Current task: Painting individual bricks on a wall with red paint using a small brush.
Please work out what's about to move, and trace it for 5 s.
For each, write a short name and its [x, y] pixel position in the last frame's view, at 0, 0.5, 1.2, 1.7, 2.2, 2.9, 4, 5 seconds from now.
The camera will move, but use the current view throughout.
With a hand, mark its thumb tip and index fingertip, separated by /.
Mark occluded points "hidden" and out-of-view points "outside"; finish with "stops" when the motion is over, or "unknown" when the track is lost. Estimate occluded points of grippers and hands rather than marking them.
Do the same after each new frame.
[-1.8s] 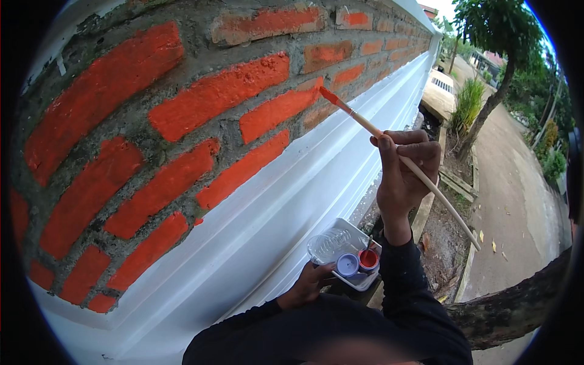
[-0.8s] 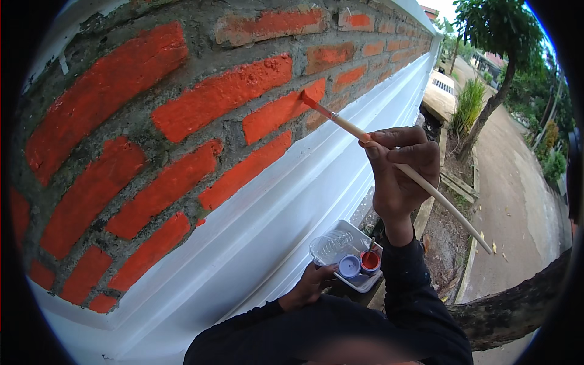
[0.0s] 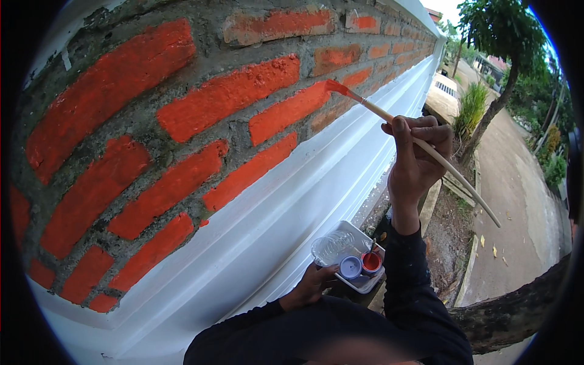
long wooden-handled paintbrush: [418, 141] [406, 160] [404, 161] [400, 172] [408, 165] [391, 183] [392, 172] [512, 188]
white plastic tray with paint cans and a clear bottle: [353, 256] [352, 255] [353, 257] [353, 257] [352, 257] [351, 258] [349, 253] [391, 234]
left hand: [336, 265]/[338, 256] [335, 265]/[337, 255] [338, 266]/[340, 257] [337, 266]/[339, 257] [337, 266]/[340, 258] [335, 264]/[338, 258] [336, 260]/[338, 254] [379, 242]/[382, 237]
right hand: [399, 121]/[414, 129] [376, 137]/[397, 143] [383, 141]/[400, 147] [376, 152]/[392, 158] [384, 145]/[400, 154] [359, 162]/[379, 169] [366, 157]/[390, 163] [510, 181]/[514, 181]

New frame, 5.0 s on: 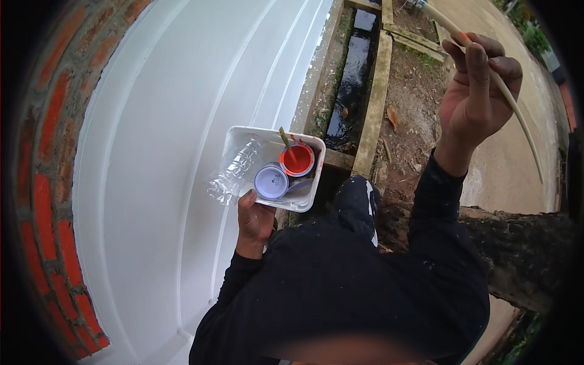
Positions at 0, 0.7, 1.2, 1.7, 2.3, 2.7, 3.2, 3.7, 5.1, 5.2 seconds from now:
long wooden-handled paintbrush: [489, 69] [490, 26] [492, 22] outside outside [243, 12] [200, 12] [177, 27] [163, 60] [164, 64]
white plastic tray with paint cans and a clear bottle: [273, 168] [370, 171] [357, 164] [276, 205] [264, 189] [253, 160] [223, 133] [207, 148] [208, 162] [207, 163]
left hand: [250, 191]/[264, 174] [371, 212]/[353, 178] [357, 210]/[334, 180] [287, 248]/[271, 224] [276, 230]/[261, 210] [261, 185]/[253, 173] [235, 155]/[225, 148] [223, 167]/[212, 162] [228, 174]/[212, 188] [228, 177]/[212, 191]
right hand: [478, 52]/[491, 54] [498, 26]/[501, 31] [487, 19]/[488, 13] outside outside [242, 28]/[244, 9] [199, 25]/[198, 13] [174, 38]/[177, 26] [180, 100]/[171, 91] [182, 103]/[174, 94]

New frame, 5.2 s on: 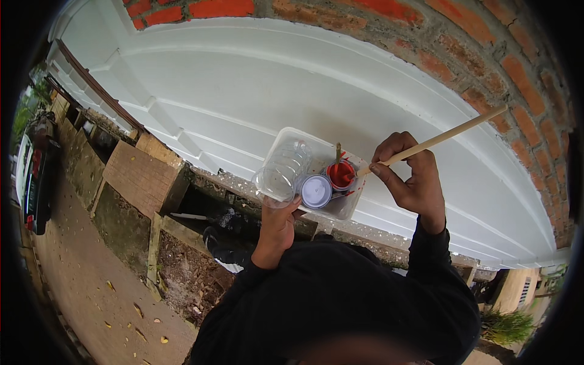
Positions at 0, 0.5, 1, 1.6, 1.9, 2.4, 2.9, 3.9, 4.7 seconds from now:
long wooden-handled paintbrush: [418, 149] [408, 148] [421, 124] [442, 76] [445, 44] [434, 24] [425, 32] outside outside
white plastic tray with paint cans and a clear bottle: [315, 173] [300, 157] [308, 104] [310, 58] [298, 41] [293, 44] [279, 44] [266, 47] [264, 52]
left hand: [299, 197]/[287, 174] [281, 179]/[282, 163] [276, 122]/[288, 119] [261, 71]/[286, 72] [251, 49]/[279, 54] [250, 53]/[274, 57] [235, 58]/[260, 60] [226, 64]/[253, 64] [228, 67]/[252, 68]
right hand: [374, 167]/[385, 160] [405, 138]/[410, 146] [421, 123]/[433, 127] [431, 70]/[449, 83] [417, 22]/[439, 35] outside outside outside outside

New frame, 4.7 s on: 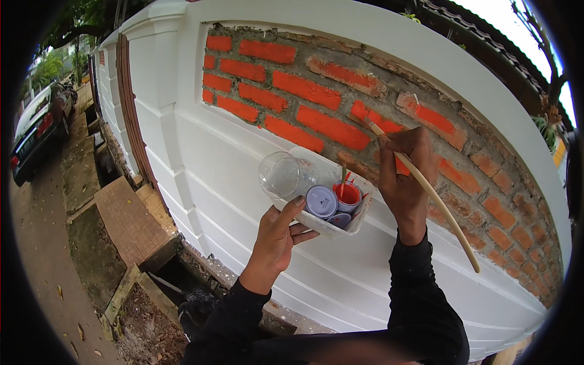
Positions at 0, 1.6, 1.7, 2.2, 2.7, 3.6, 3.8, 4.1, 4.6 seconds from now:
long wooden-handled paintbrush: [422, 181] [421, 187] [424, 194] [429, 209] [423, 211] [427, 212] [419, 213] [427, 219] [424, 202]
white plastic tray with paint cans and a clear bottle: [323, 192] [325, 192] [326, 193] [327, 194] [327, 195] [328, 197] [328, 199] stops
left hand: [297, 197]/[306, 198] [303, 197]/[311, 198] [303, 198]/[310, 199] [303, 199]/[310, 200] [306, 201]/[309, 197] [306, 200]/[313, 202] [305, 203]/[312, 205] stops
right hand: [386, 141]/[396, 146] [383, 144]/[392, 150] [384, 145]/[393, 151] [396, 152]/[405, 161] [390, 155]/[398, 163] [394, 157]/[403, 167] [383, 159]/[393, 171] [397, 161]/[406, 174] [391, 149]/[399, 156]

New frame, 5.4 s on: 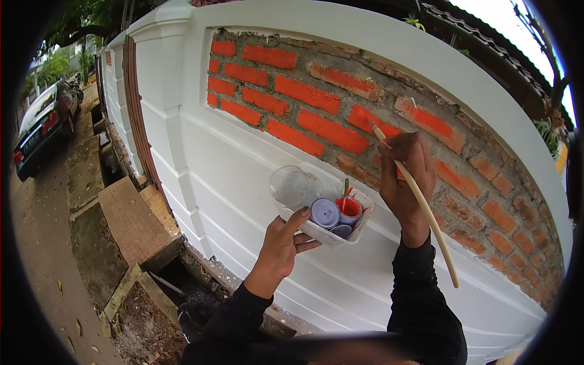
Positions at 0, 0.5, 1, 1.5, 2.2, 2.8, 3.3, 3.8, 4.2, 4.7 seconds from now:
long wooden-handled paintbrush: [419, 195] [424, 205] [434, 213] [416, 211] [420, 215] [427, 223] [432, 226] [433, 226] [433, 228] [440, 231]
white plastic tray with paint cans and a clear bottle: [326, 204] [328, 204] [331, 205] [328, 205] [327, 205] [331, 207] [333, 209] [334, 211] stops
left hand: [304, 209]/[311, 210] [306, 208]/[313, 210] [310, 209]/[316, 210] [306, 209]/[313, 210] [308, 209]/[314, 210] [310, 211]/[315, 213] [312, 213]/[318, 214] [313, 214]/[318, 216] stops
right hand: [387, 151]/[393, 156] [395, 157]/[401, 167] [405, 170]/[412, 178] [392, 168]/[399, 178] [399, 167]/[404, 177] [407, 168]/[412, 178] [410, 175]/[416, 188] [412, 173]/[417, 186] [415, 180]/[422, 195] [421, 179]/[426, 192]

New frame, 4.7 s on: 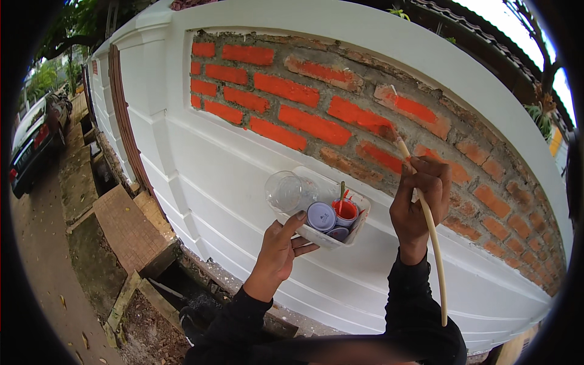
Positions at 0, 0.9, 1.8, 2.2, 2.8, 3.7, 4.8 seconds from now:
long wooden-handled paintbrush: [429, 219] [398, 210] [392, 206] [394, 210] [403, 220] [406, 226] [402, 223]
white plastic tray with paint cans and a clear bottle: [321, 207] [310, 209] [317, 211] [316, 209] [309, 214] [315, 219] [326, 219]
left hand: [299, 213]/[307, 214] [289, 213]/[300, 214] [296, 214]/[305, 214] [295, 213]/[305, 214] [287, 220]/[298, 220] [294, 223]/[302, 221] [305, 224]/[313, 224]
right hand: [405, 167]/[411, 179] [377, 165]/[383, 177] [369, 159]/[372, 172] [370, 161]/[374, 173] [380, 174]/[387, 188] [388, 179]/[393, 194] [386, 184]/[389, 195]

